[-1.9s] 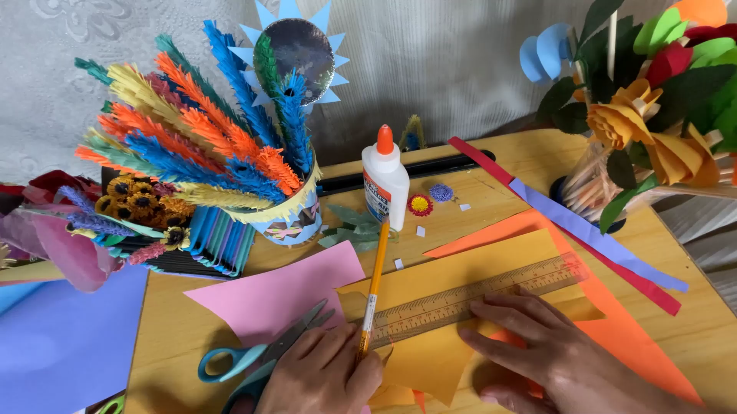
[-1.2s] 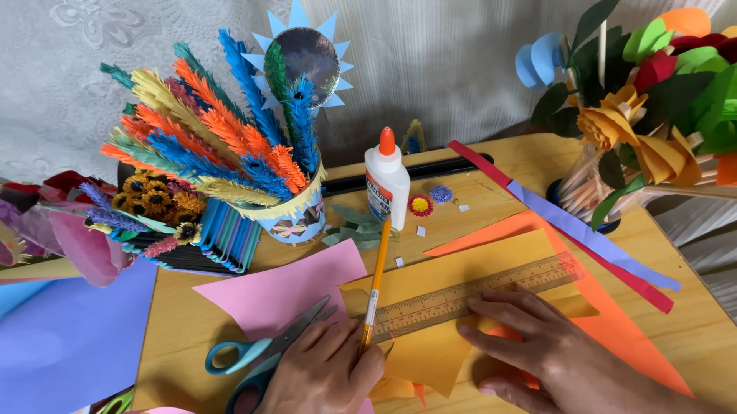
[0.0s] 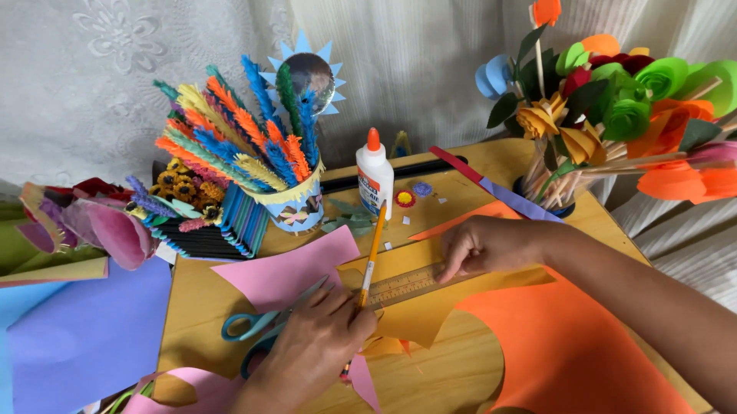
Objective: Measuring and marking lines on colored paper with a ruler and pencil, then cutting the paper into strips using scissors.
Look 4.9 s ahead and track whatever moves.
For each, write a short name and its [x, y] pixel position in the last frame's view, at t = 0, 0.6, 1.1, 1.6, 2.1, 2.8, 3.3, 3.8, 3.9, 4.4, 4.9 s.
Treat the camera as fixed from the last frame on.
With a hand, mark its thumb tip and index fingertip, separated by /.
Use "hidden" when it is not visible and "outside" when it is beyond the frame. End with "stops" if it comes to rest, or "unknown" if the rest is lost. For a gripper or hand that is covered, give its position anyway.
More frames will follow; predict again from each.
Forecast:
yellow pencil: [365, 287] [505, 282] [567, 255] [558, 262] [521, 267] [395, 288] [336, 303] [288, 335] [205, 360] [391, 368] outside
yellow paper sheet: [420, 282] [398, 262] [398, 262] [398, 262] [398, 262] [398, 262] [398, 262] [398, 262] [398, 262] [419, 280] [423, 284]
left hand: [356, 317]/[361, 323] [518, 276]/[478, 294] [563, 258]/[519, 271] [566, 262]/[524, 274] [528, 264]/[494, 278] [417, 281]/[394, 295] [362, 288]/[337, 310] [308, 268]/[287, 311] [271, 276]/[284, 313] [378, 377]/[385, 345] [281, 344]/[274, 338]
right hand: [454, 277]/[437, 286] [458, 272]/[468, 284] [453, 267]/[461, 279] [456, 263]/[462, 276] [456, 265]/[461, 277] [462, 264]/[438, 287] [456, 270]/[438, 290] [460, 266]/[437, 285] [461, 263]/[440, 278] [439, 273]/[426, 247] [440, 256]/[452, 251]

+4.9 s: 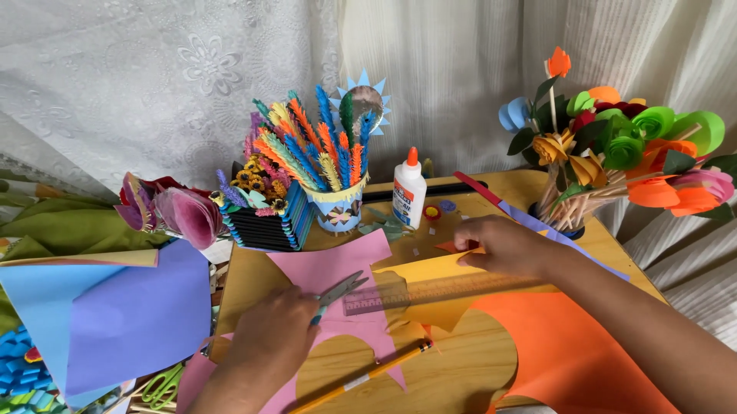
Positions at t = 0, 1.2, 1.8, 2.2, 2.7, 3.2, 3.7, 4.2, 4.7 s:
blue-handled scissors: [321, 302] [340, 288] [436, 281] [435, 281] [433, 280] [432, 282] [435, 286] [427, 289] [426, 288]
yellow paper sheet: [447, 283] [495, 162] [553, 124] [530, 149] [534, 152] [525, 154] [534, 144] [521, 152] [513, 155]
left hand: [317, 326]/[311, 321] [364, 328]/[356, 290] [445, 317]/[433, 281] [445, 323]/[431, 276] [446, 327]/[431, 277] [444, 327]/[432, 280] [441, 334]/[435, 290] [430, 337]/[426, 301] [428, 337]/[424, 298]
right hand: [462, 262]/[473, 257] [487, 224]/[522, 159] [518, 196]/[582, 123] [507, 220]/[563, 145] [505, 230]/[541, 167] [503, 232]/[534, 172] [500, 242]/[543, 162] [493, 255]/[530, 172] [492, 259]/[525, 174]

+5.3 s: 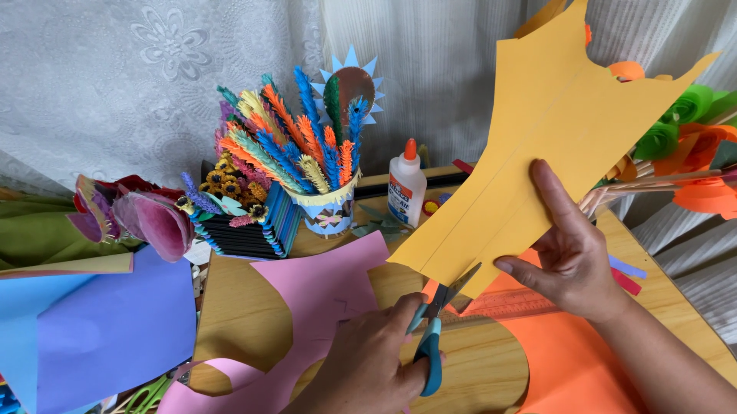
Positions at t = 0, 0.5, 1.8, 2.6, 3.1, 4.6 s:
blue-handled scissors: [433, 310] [432, 313] [432, 321] [433, 320] [427, 330] [434, 350]
yellow paper sheet: [530, 149] [531, 153] [511, 176] [514, 173] [506, 186] [477, 212]
left hand: [436, 360]/[430, 308] [428, 357]/[434, 314] [426, 361]/[433, 325] [429, 351]/[441, 330] [415, 353]/[400, 344] [413, 351]/[421, 334]
right hand: [505, 266]/[542, 169] [506, 265]/[544, 169] [504, 269]/[506, 203] [505, 267]/[507, 201] [503, 265]/[504, 203] [497, 274]/[495, 211]

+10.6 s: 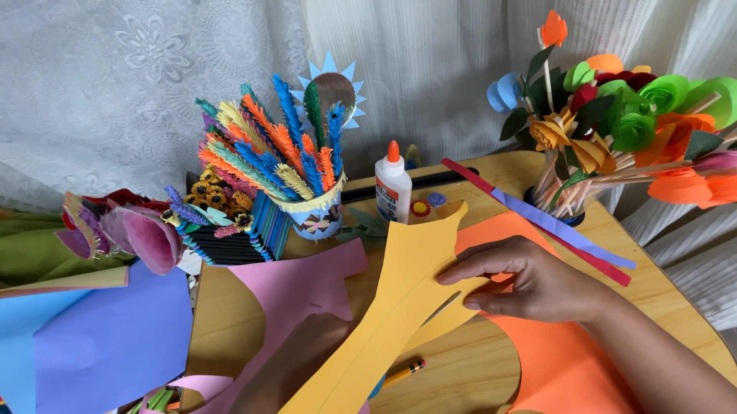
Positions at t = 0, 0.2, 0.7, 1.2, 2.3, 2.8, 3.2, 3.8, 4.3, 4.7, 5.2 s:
blue-handled scissors: hidden hidden hidden [368, 364] [336, 305] [357, 310] [359, 308] [358, 313] [361, 316] [373, 319] [375, 318]
yellow paper sheet: [403, 293] [403, 291] [393, 299] [398, 286] [510, 178] [503, 191] [503, 190] [501, 189] [496, 203] [488, 207] [489, 206]
yellow paper strip: hidden hidden hidden [421, 327] [396, 337] stops
right hand: [465, 303]/[438, 284] [470, 296]/[445, 276] [457, 306]/[430, 284] [469, 291]/[445, 262] [512, 210]/[540, 171] [513, 216]/[534, 175] [514, 217]/[536, 175] [515, 214]/[536, 172] [494, 227]/[508, 188] [464, 262]/[467, 223] [465, 262]/[469, 222]

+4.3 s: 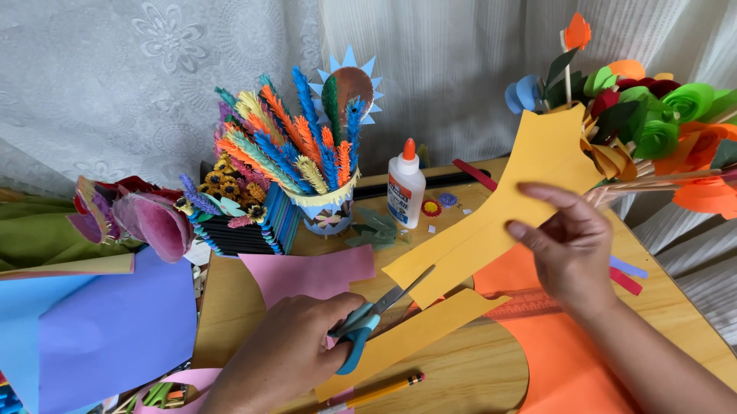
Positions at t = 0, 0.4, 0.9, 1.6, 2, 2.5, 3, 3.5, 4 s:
blue-handled scissors: [373, 312] [385, 315] [387, 314] [384, 328] [391, 328] [399, 325] [404, 323] [393, 328] [387, 323]
yellow paper sheet: [512, 205] [505, 209] [506, 208] [484, 218] [480, 224] [475, 231] [470, 237] [480, 252] [457, 260]
left hand: [345, 342]/[354, 331] [366, 344]/[389, 318] [368, 343]/[385, 324] [364, 343]/[366, 335] [372, 343]/[375, 332] [377, 342]/[394, 317] [379, 341]/[413, 306] [353, 346]/[399, 320] [388, 361]/[395, 300]
right hand: [510, 229]/[525, 191] [477, 262]/[483, 224] [479, 262]/[484, 223] [476, 262]/[480, 224] [477, 264]/[481, 225] [471, 271]/[475, 233] [469, 277]/[472, 238] [522, 240]/[523, 207] [490, 274]/[477, 245]

